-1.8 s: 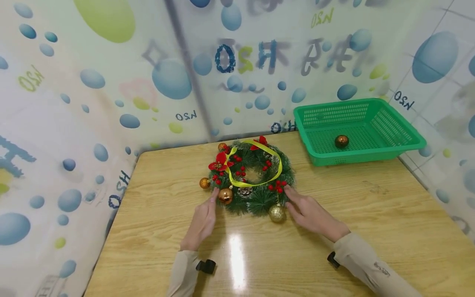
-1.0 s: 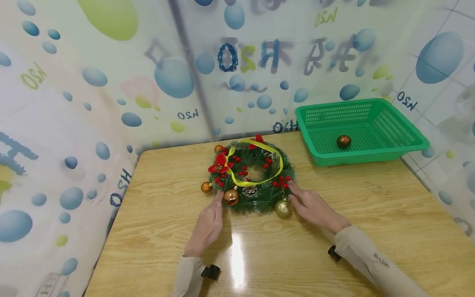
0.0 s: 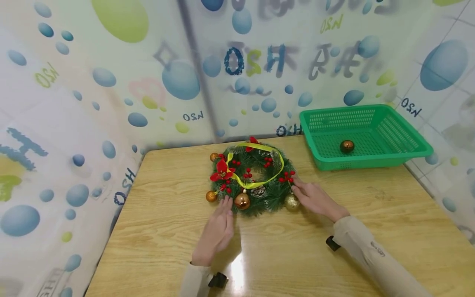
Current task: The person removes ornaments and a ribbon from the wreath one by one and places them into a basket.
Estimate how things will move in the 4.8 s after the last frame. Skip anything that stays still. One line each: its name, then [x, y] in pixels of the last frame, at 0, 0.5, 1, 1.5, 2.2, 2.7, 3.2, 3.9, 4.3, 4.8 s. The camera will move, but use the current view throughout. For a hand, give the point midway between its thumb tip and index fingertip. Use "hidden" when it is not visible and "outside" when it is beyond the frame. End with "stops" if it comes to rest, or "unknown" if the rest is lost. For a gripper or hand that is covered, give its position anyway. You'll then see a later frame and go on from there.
pale gold glitter ball ornament: [292, 202] [292, 197] [292, 193] [294, 191] [298, 185] [298, 178] [298, 170] [317, 147] [330, 140] [346, 136]
right hand: [288, 182] [287, 177] [286, 172] [291, 190] [295, 186] [294, 178] [294, 169] [313, 147] [327, 141] [343, 136]

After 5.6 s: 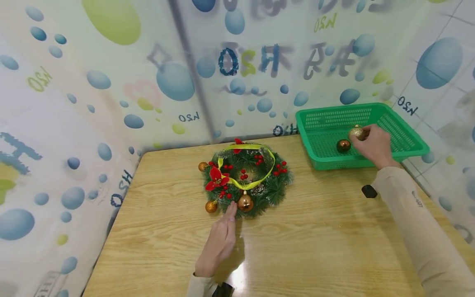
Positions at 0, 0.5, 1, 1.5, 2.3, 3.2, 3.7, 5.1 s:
pale gold glitter ball ornament: [356, 134] [358, 134] [359, 151] stops
right hand: [354, 133] [356, 133] [358, 132] [353, 134] [335, 140] [316, 148] [305, 157] [277, 188]

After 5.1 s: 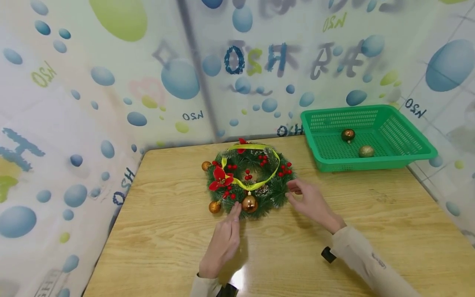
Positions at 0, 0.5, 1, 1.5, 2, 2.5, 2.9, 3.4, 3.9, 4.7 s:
shiny copper ball ornament: [249, 204] [249, 204] [250, 205] [253, 205] [263, 205] [269, 205] [272, 204] [273, 204] stops
left hand: [235, 210] [234, 210] [235, 211] [240, 213] [250, 217] [258, 220] [262, 222] [261, 222] [210, 206] [213, 206]
right hand: [282, 190] [279, 197] [279, 200] [279, 198] [282, 194] [284, 192] [285, 191] [286, 190] [283, 196] [276, 214]

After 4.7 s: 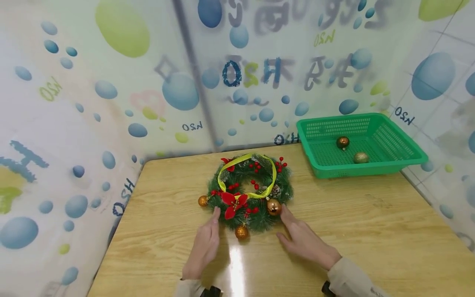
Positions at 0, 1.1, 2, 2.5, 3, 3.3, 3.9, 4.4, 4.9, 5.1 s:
shiny copper ball ornament: [274, 207] [286, 198] [287, 197] [284, 195] [281, 191] [278, 189] [274, 185] [270, 177] [266, 175] [266, 172]
left hand: [213, 213] [227, 222] stops
right hand: [275, 220] [285, 208] [284, 199] [282, 196] [278, 193] [275, 190] [270, 186] [266, 179] [261, 177] [262, 175]

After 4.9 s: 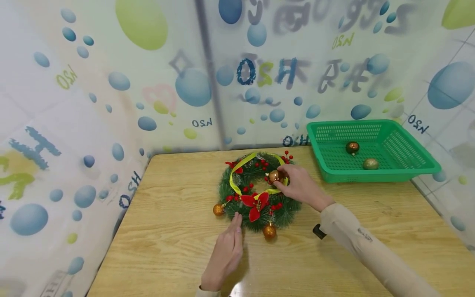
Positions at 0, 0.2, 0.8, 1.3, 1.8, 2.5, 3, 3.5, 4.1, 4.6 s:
shiny copper ball ornament: [275, 176] [276, 173] [286, 166] [304, 158] [321, 153] [345, 149] [358, 146] [368, 145] [373, 147] [361, 155]
right hand: [271, 177] [272, 175] [281, 168] [296, 159] [312, 153] [334, 150] [347, 146] [357, 145] [363, 147] [362, 145]

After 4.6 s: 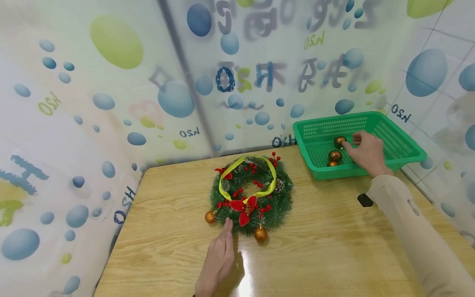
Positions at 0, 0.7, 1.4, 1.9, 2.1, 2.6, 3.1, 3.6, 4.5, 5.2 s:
left hand: [226, 226] [227, 226] [227, 226] [227, 226] [227, 226] [229, 226] [236, 231] [249, 236] [208, 208] [214, 210]
right hand: [345, 140] [323, 150] [304, 171] [290, 181] [285, 187] [280, 198] [280, 194] [281, 183] [288, 200] [283, 199]

